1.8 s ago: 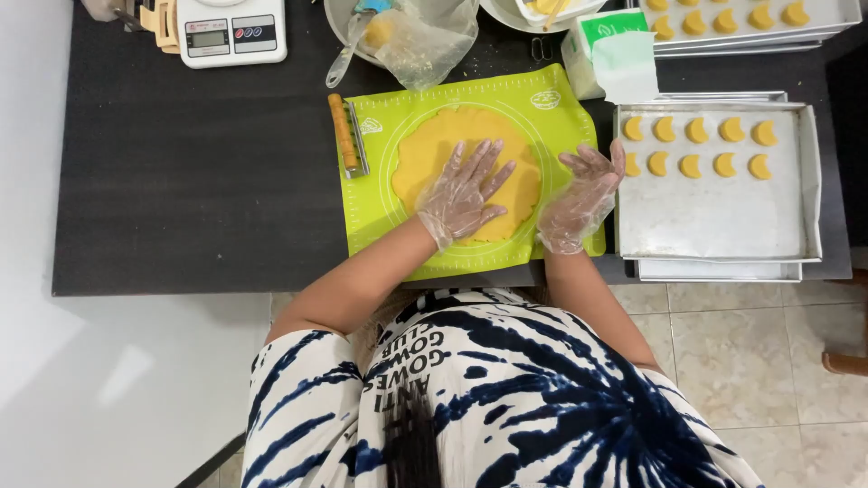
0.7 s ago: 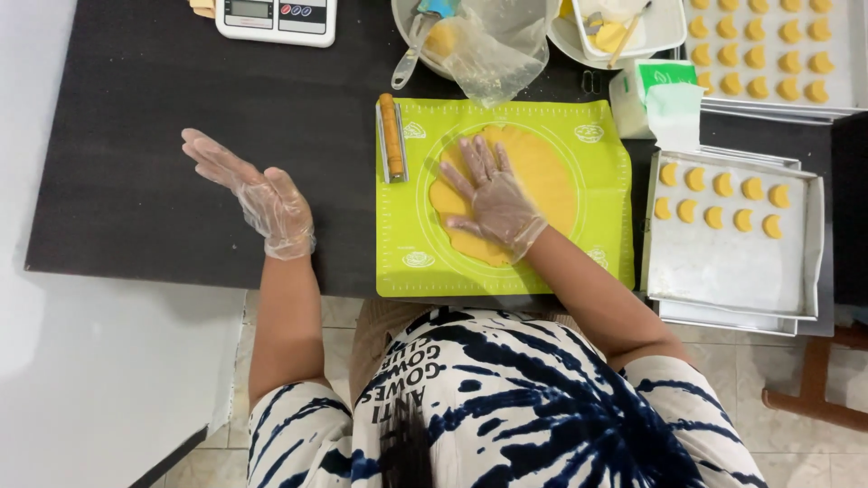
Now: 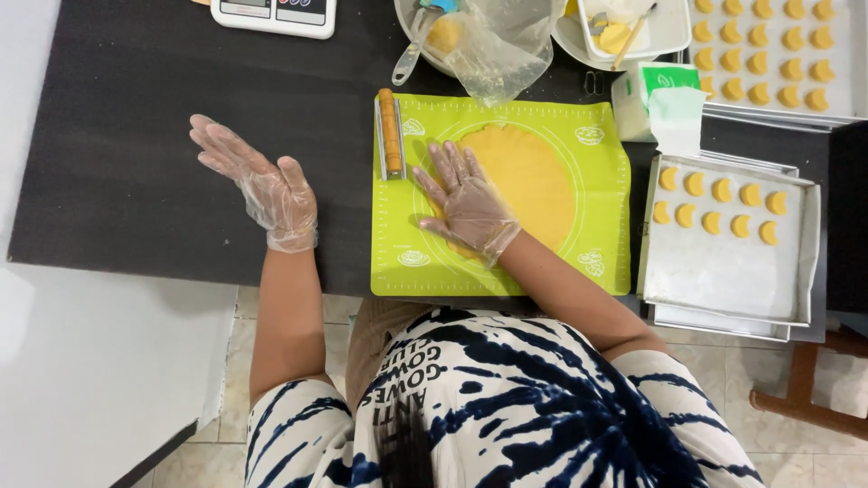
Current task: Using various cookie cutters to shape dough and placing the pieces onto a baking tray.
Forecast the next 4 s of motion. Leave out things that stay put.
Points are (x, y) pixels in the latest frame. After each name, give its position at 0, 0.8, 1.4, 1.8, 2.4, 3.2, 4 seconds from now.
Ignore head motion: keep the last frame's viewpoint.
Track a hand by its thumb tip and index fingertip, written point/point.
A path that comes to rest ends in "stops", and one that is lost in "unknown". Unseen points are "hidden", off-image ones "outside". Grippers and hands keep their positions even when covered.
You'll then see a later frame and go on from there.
left hand: (286, 154)/(208, 125) (275, 161)/(204, 127) (281, 152)/(214, 116) (287, 150)/(218, 116) (376, 183)/(357, 172) (362, 178)/(357, 179) (383, 299)/(377, 281)
right hand: (414, 228)/(408, 168) (457, 170)/(463, 117) (436, 166)/(451, 112) (418, 168)/(424, 115) (604, 261)/(612, 253) (603, 300)/(607, 280) (610, 287)/(614, 266)

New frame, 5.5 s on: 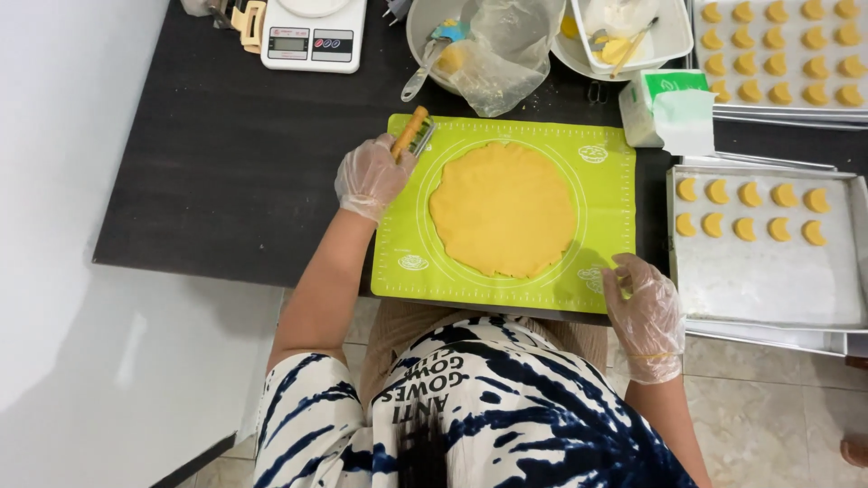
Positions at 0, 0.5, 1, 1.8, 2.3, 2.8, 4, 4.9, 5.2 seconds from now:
metal multi-crescent cookie cutter with wooden handle: (412, 137) (486, 168) (496, 156) stops
left hand: (405, 157)/(394, 151) (465, 169)/(466, 156) (470, 153)/(477, 136) (466, 154)/(478, 140) (469, 156)/(482, 145) (472, 152)/(482, 145) (474, 150)/(474, 150) (479, 152)/(461, 135) (478, 153)/(462, 134)
right hand: (605, 273)/(615, 260) (546, 196)/(558, 163) (519, 158)/(519, 139) (530, 147)/(526, 130) (528, 151)/(525, 134) (532, 149)/(529, 136) (529, 158)/(529, 150) stops

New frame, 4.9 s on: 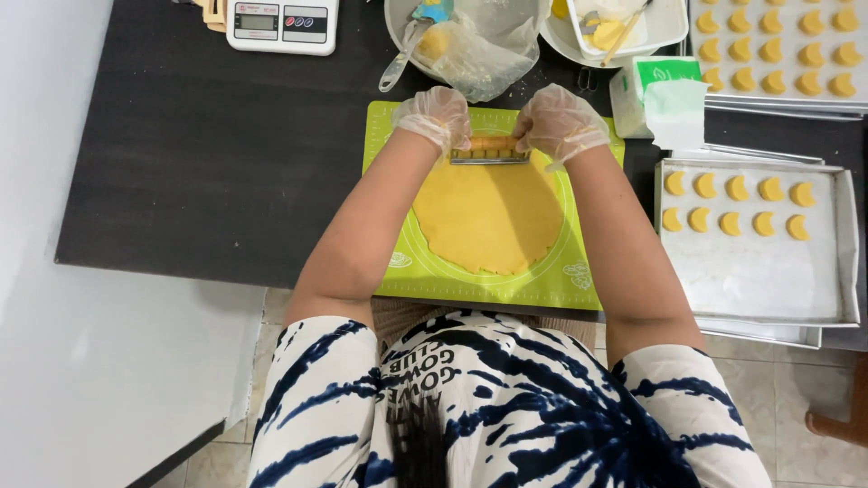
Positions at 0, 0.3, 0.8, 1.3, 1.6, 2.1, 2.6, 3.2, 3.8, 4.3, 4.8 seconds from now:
metal multi-crescent cookie cutter with wooden handle: (490, 149) (490, 148) (493, 149) (488, 147) (483, 150) (480, 155) (467, 159) (473, 150) (530, 135) (605, 222) (547, 255)
crescent dough piece: hidden hidden hidden hidden hidden hidden hidden hidden hidden (635, 197) (567, 233)
crescent dough piece: hidden hidden hidden hidden hidden hidden hidden hidden hidden (620, 212) (553, 248)
crescent dough piece: hidden hidden hidden hidden hidden hidden hidden hidden hidden (591, 240) (531, 276)
crescent dough piece: hidden hidden hidden hidden hidden hidden hidden hidden hidden (577, 252) (522, 287)
left hand: (468, 147)/(449, 128) (467, 148)/(451, 126) (466, 150)/(455, 129) (464, 149)/(450, 132) (466, 150)/(452, 131) (465, 149)/(451, 134) (438, 135)/(435, 133) (392, 134)/(393, 137) (388, 132)/(389, 134) (493, 242)/(493, 184) (546, 307)/(534, 278)
right hand: (520, 150)/(517, 143) (519, 150)/(517, 141) (518, 151)/(514, 142) (515, 147)/(513, 132) (496, 148)/(494, 134) (494, 154)/(494, 143) (461, 155)/(462, 152) (472, 144)/(470, 141) (553, 118)/(539, 130) (634, 196)/(609, 188) (578, 232)/(556, 205)

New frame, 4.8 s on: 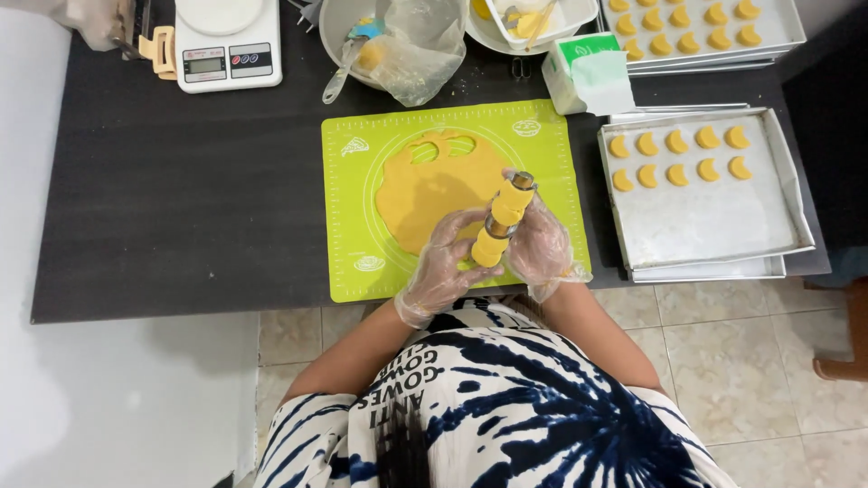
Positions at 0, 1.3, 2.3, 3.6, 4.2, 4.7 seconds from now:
metal multi-crescent cookie cutter with wooden handle: (502, 221) (502, 216) (505, 215) (484, 199) (488, 203) (512, 222)
crescent dough piece: (515, 197) (521, 199) (559, 197) (628, 204) (629, 206) (632, 209)
crescent dough piece: (506, 213) (512, 215) (520, 213) (491, 192) (495, 197) (520, 219)
crescent dough piece: (491, 244) (500, 244) (507, 242) (486, 226) (488, 230) (504, 249)
crescent dough piece: (484, 256) (494, 255) (501, 253) (484, 239) (486, 243) (497, 261)
left hand: (509, 270)/(495, 246) (479, 248)/(484, 236) (486, 249)/(485, 241) (476, 243)/(472, 236) (483, 244)/(477, 239) (486, 252)/(493, 252)
right hand: (525, 193)/(502, 173) (541, 200)/(542, 173) (578, 189)/(573, 177) (629, 205)/(643, 204) (626, 216)/(644, 196) (538, 209)/(532, 176)

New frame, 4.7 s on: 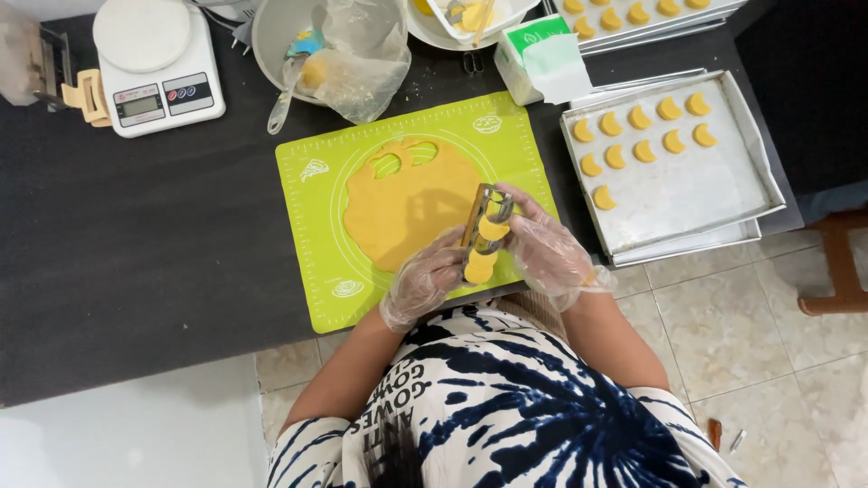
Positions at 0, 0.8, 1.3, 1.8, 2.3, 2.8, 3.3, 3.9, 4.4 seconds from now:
crescent dough piece: (492, 229) (491, 223) (496, 227) (519, 211) (639, 196) (621, 220) (624, 223) (616, 223) (618, 227)
crescent dough piece: (476, 275) (477, 269) (481, 273) (478, 263) (473, 261) (475, 258) (475, 259) (473, 259) (474, 272)
left hand: (464, 269)/(471, 266) (460, 262)/(467, 253) (474, 268)/(472, 257) (463, 259)/(460, 251) (463, 260)/(464, 259) (468, 262)/(466, 255) (468, 261)/(466, 256) (468, 261)/(467, 255) (475, 271)/(475, 265)
right hand: (509, 218)/(498, 183) (514, 216)/(505, 182) (476, 238)/(494, 218) (524, 211)/(527, 186) (630, 201)/(645, 183) (619, 218)/(630, 211) (616, 240)/(632, 214) (620, 234)/(625, 212) (522, 231)/(510, 193)

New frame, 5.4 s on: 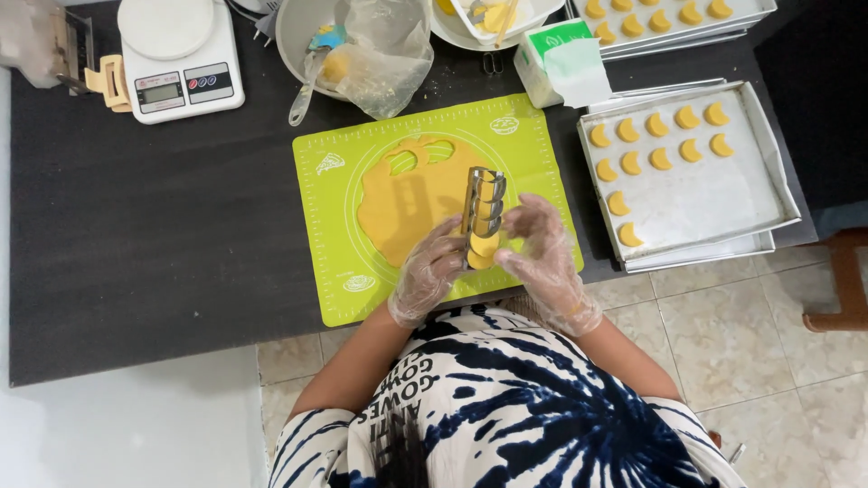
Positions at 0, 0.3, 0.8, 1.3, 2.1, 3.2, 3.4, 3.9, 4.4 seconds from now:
metal multi-crescent cookie cutter with wooden handle: (483, 218) (487, 219) (484, 212) (477, 212) (478, 210) (489, 222) (488, 223) (460, 230) (459, 226)
crescent dough piece: (484, 245) (493, 247) (506, 223) (670, 186) (647, 198) stops
left hand: (474, 263)/(469, 256) (477, 257)/(478, 254) (478, 253)/(476, 248) (476, 257)/(471, 249) (475, 256)/(473, 248) (480, 264)/(481, 254) (482, 273)/(478, 259) (465, 254)/(465, 219) (465, 250)/(467, 217)
right hand: (493, 255)/(519, 194) (484, 260)/(500, 233) (513, 224)/(517, 221) (700, 184)/(674, 179) (650, 196)/(642, 178) (507, 242)/(500, 205) (492, 238)/(480, 212) (476, 247)/(460, 225) (476, 246)/(461, 225)

